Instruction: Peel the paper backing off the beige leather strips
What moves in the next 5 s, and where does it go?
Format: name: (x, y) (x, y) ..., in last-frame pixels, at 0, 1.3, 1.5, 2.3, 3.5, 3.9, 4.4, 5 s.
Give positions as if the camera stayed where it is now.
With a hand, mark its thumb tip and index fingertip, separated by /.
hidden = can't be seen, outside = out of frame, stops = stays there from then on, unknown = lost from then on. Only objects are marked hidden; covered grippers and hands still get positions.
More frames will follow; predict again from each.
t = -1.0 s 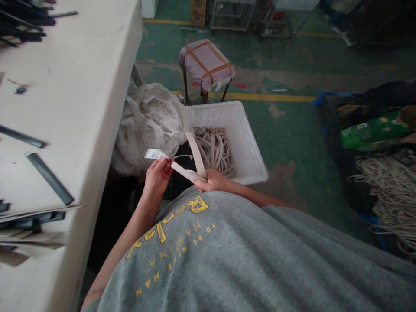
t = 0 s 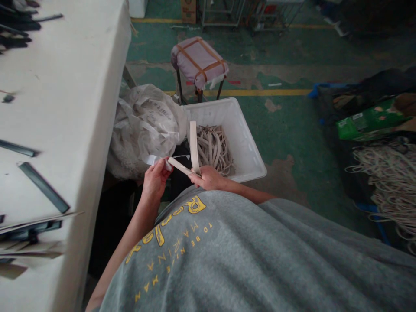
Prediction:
single beige leather strip: (182, 168) (174, 176) (174, 176) (173, 181) (166, 181) (145, 188) (153, 188) (150, 181)
bunch of beige leather strips: (194, 153) (189, 159) (187, 157) (185, 160) (184, 154) (178, 156) (182, 152) (175, 155)
white paper backing: (155, 160) (156, 165) (156, 165) (157, 167) (136, 176) (96, 183) (129, 189) hidden
left hand: (164, 157)/(165, 160) (158, 157)/(159, 162) (157, 156)/(158, 162) (156, 162)/(159, 163) (153, 177)/(155, 177) (143, 186)/(141, 186) (157, 185)/(159, 185) (157, 178)/(159, 179)
right hand: (188, 177)/(194, 186) (184, 185)/(191, 191) (183, 184)/(191, 192) (182, 189)/(193, 194) (182, 185)/(188, 192) (176, 189)/(184, 195) (175, 185)/(188, 191) (168, 180)/(181, 188)

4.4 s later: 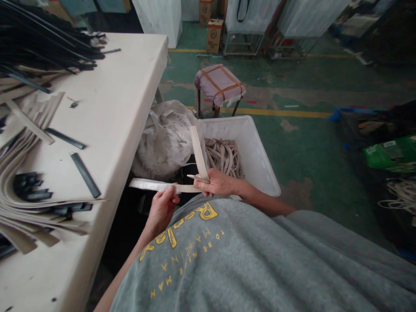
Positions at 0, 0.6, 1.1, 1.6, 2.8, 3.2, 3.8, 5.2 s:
single beige leather strip: (170, 187) (168, 181) (172, 179) (179, 183) (176, 179) (175, 178) (176, 178) (183, 181)
bunch of beige leather strips: (200, 158) (192, 160) (192, 159) (195, 160) (194, 158) (187, 157) (191, 158) (186, 157)
left hand: (174, 184)/(175, 186) (175, 179)/(175, 181) (166, 174)/(166, 177) (172, 179)/(172, 182) (175, 177)/(170, 182) (182, 178)/(177, 181) (182, 178)/(177, 181) (186, 186)/(187, 185)
right hand: (191, 187)/(201, 195) (184, 182)/(194, 192) (186, 181)/(195, 190) (192, 185)/(203, 191) (188, 182)/(194, 191) (185, 181)/(194, 191) (187, 181)/(195, 190) (183, 188)/(181, 188)

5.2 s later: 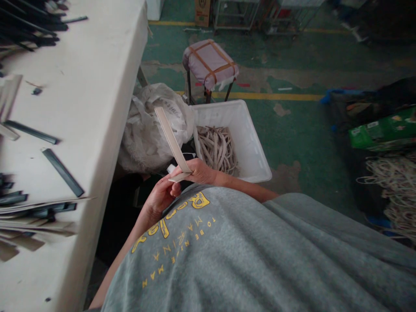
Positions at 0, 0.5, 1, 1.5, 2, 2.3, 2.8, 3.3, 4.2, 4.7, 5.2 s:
single beige leather strip: (174, 173) (192, 168) (195, 188) (184, 185) (166, 153) (166, 168) (173, 169) (187, 150) (235, 136) hidden hidden
bunch of beige leather strips: (176, 147) (241, 136) (225, 128) (185, 127) (188, 119) (190, 127) (189, 131) (224, 114) (267, 105) (259, 108) (171, 157)
left hand: (178, 178)/(179, 176) (145, 160)/(154, 154) (153, 152)/(161, 148) unknown
right hand: (174, 180)/(173, 180) (231, 152)/(227, 157) (214, 126)/(212, 138) (162, 148)/(165, 153) (164, 148)/(169, 150) (165, 153)/(174, 153) (169, 151)/(180, 156) (193, 128)/(199, 140) (245, 117)/(244, 123) (245, 112)/(230, 130) (168, 178)/(176, 184)

